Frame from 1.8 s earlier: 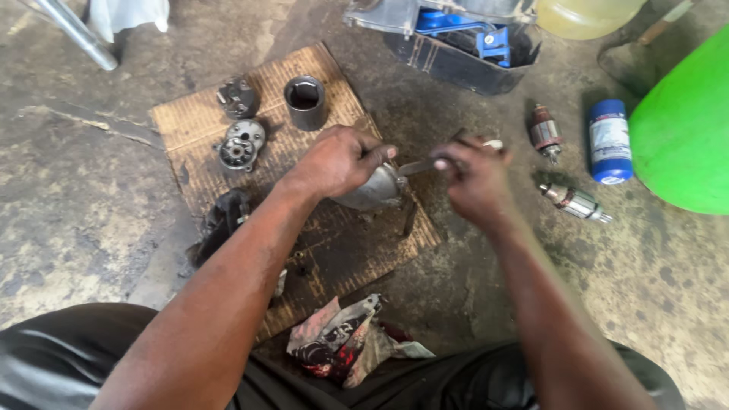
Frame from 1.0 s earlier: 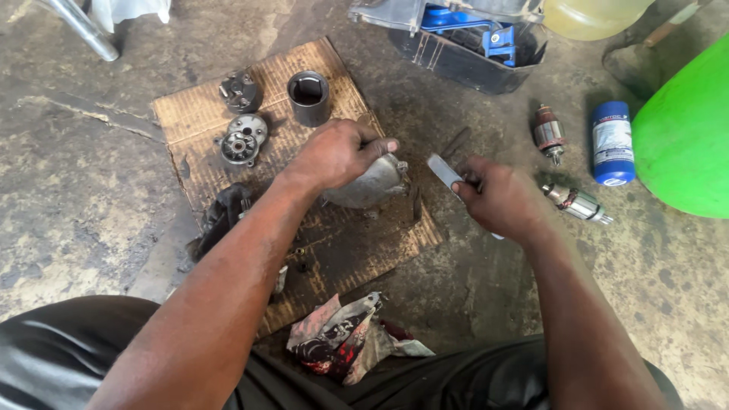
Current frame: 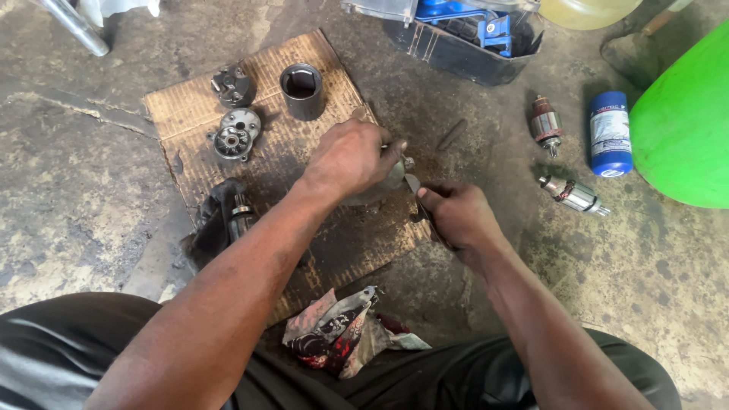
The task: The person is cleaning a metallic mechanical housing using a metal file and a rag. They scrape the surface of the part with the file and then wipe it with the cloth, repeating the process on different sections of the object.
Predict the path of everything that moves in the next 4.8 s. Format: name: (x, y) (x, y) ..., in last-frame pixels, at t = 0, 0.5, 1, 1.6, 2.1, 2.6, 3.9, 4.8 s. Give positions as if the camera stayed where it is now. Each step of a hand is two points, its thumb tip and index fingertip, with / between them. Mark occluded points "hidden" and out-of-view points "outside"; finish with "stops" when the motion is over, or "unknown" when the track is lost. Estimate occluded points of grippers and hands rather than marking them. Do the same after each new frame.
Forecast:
silver metal housing: (378, 184) (370, 181) (370, 182) (369, 185) (366, 181) (377, 186) (399, 190) (370, 184)
flat metal file: (426, 205) (442, 173) (444, 164) (434, 179) (428, 171) (459, 203) (443, 207) (445, 185)
left hand: (401, 146)/(380, 151) (395, 138)/(375, 147) (393, 155)/(379, 155) (392, 160)/(380, 157) (387, 155)/(376, 154) (407, 154)/(377, 152) (424, 165)/(402, 167) (392, 140)/(379, 138)
right hand: (421, 189)/(417, 193) (449, 180)/(449, 167) (455, 174)/(435, 157) (440, 187)/(420, 174) (443, 192)/(411, 187) (456, 213)/(448, 181) (435, 197)/(430, 196) (449, 185)/(450, 180)

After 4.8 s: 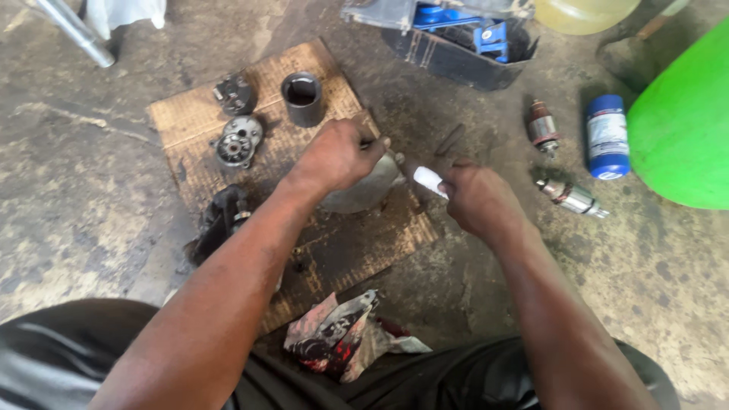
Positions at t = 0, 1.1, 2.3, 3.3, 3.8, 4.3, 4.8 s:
silver metal housing: (364, 186) (337, 196) (377, 150) stops
flat metal file: (440, 186) (428, 178) (383, 205) (386, 212) (389, 209) (386, 208) (374, 217)
left hand: (386, 142)/(374, 141) (377, 173)/(364, 150) (373, 173)/(371, 129) (379, 168)/(373, 123) (379, 172)/(375, 119) (378, 173)/(375, 124) (379, 173)/(373, 128)
right hand: (444, 186)/(444, 181) (398, 218)/(404, 187) (385, 214)/(392, 212) (378, 211)/(380, 206) (377, 214)/(387, 215) (376, 209)/(385, 224) (382, 219)/(381, 218)

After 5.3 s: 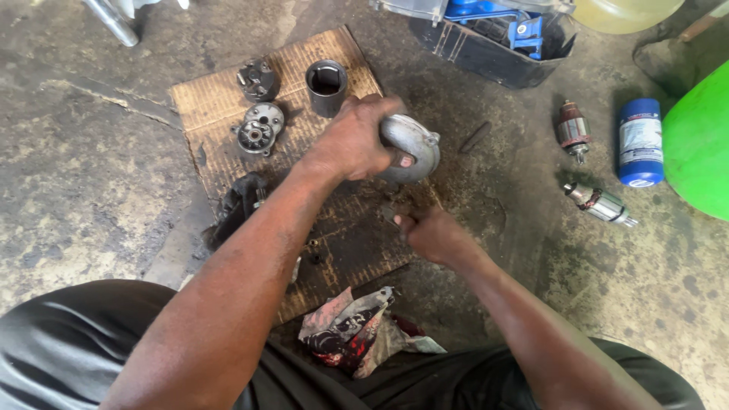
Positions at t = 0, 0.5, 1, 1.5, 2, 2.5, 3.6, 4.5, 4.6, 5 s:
silver metal housing: (410, 147) (408, 146) (409, 149) (402, 144) (408, 146) (411, 147) (385, 96) (405, 153) (399, 144) (391, 203)
flat metal file: (398, 219) (396, 220) (399, 216) (399, 212) (398, 215) (393, 214) (470, 166) (497, 128) (491, 133) (456, 161)
left hand: (402, 169)/(405, 123) (402, 169)/(404, 116) (404, 172)/(402, 116) (402, 162)/(399, 123) (406, 164)/(401, 121) (396, 168)/(405, 118) (398, 81)/(370, 78) (383, 104)/(393, 128) (383, 99)/(381, 112) (430, 187)/(411, 154)
right hand: (398, 213)/(399, 215) (401, 219)/(415, 230) (395, 218)/(420, 226) (397, 217)/(406, 210) (398, 224)/(401, 220) (387, 222)/(389, 216) (479, 164)/(481, 175) (474, 133)/(460, 124) (465, 138)/(462, 117) (443, 172)/(443, 152)

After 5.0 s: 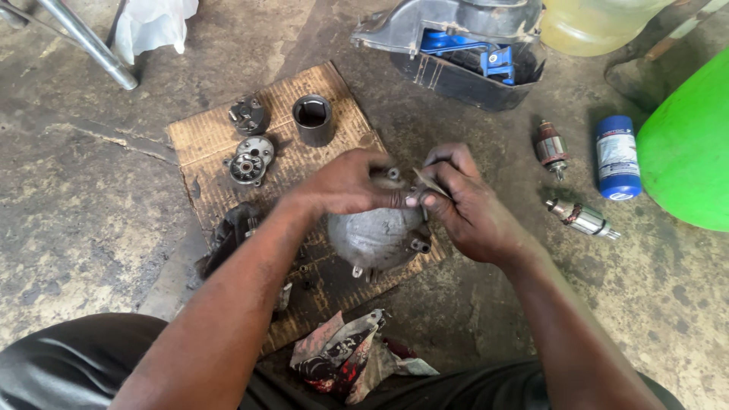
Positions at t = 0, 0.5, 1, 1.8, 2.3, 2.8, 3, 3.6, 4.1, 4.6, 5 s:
silver metal housing: (376, 228) (347, 237) (357, 239) (356, 240) (355, 239) (356, 244) (363, 252) (364, 241) stops
flat metal file: (433, 186) (406, 230) (389, 204) (407, 215) (403, 223) (409, 234) (411, 236) (425, 217) (438, 207) (434, 222) (437, 208)
left hand: (412, 211)/(395, 180) (365, 180)/(359, 190) (359, 193)/(357, 204) (357, 196)/(355, 200) (357, 194)/(357, 199) (363, 194)/(357, 204) (377, 205)/(372, 212) (365, 191)/(363, 197) stops
right hand: (421, 197)/(421, 178) (419, 242)/(402, 227) (402, 218)/(395, 209) (413, 220)/(412, 219) (407, 223)/(403, 224) (406, 229)/(408, 242) (405, 216)/(398, 229) (437, 221)/(431, 215) (456, 214)/(444, 211) (441, 222)/(436, 222) (450, 209)/(439, 205)

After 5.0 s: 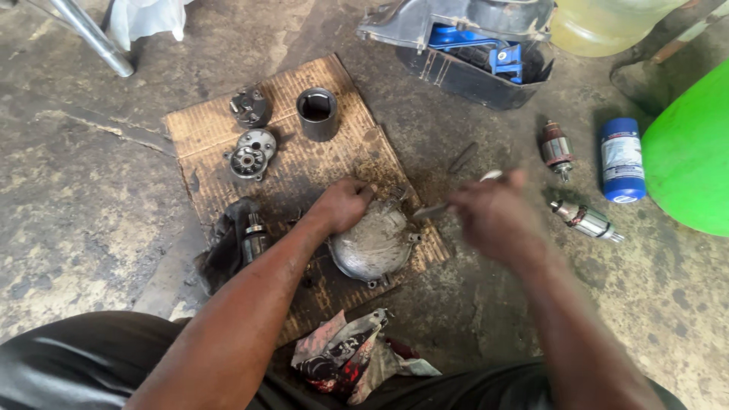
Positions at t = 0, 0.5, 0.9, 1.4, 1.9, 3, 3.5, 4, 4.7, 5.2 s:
flat metal file: (444, 207) (435, 220) (440, 204) (440, 222) (439, 222) (434, 219) (439, 223) (433, 226) (437, 231) (442, 225)
right hand: (458, 209)/(447, 205) (446, 215)/(427, 206) (463, 211)/(439, 206) (450, 223)/(436, 221) (451, 224)/(438, 219) (439, 223)/(434, 218) (453, 230)/(436, 218) (454, 235)/(448, 232) (440, 229)/(435, 227) (445, 228)/(436, 232)

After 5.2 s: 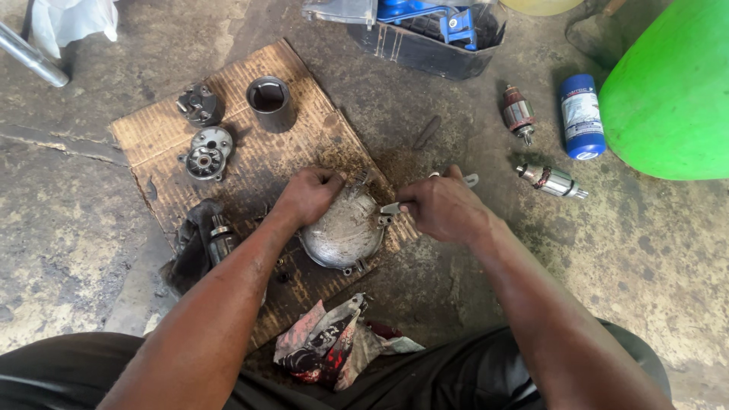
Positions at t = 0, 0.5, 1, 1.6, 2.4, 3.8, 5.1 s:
flat metal file: (410, 204) (398, 201) (393, 202) (392, 200) (414, 179) (384, 202) (367, 206)
right hand: (412, 206)/(405, 211) (404, 206)/(389, 201) (389, 205)/(389, 205) (389, 203)/(399, 209) (383, 195)/(371, 190) (379, 214)/(366, 213) (363, 209)/(348, 216)

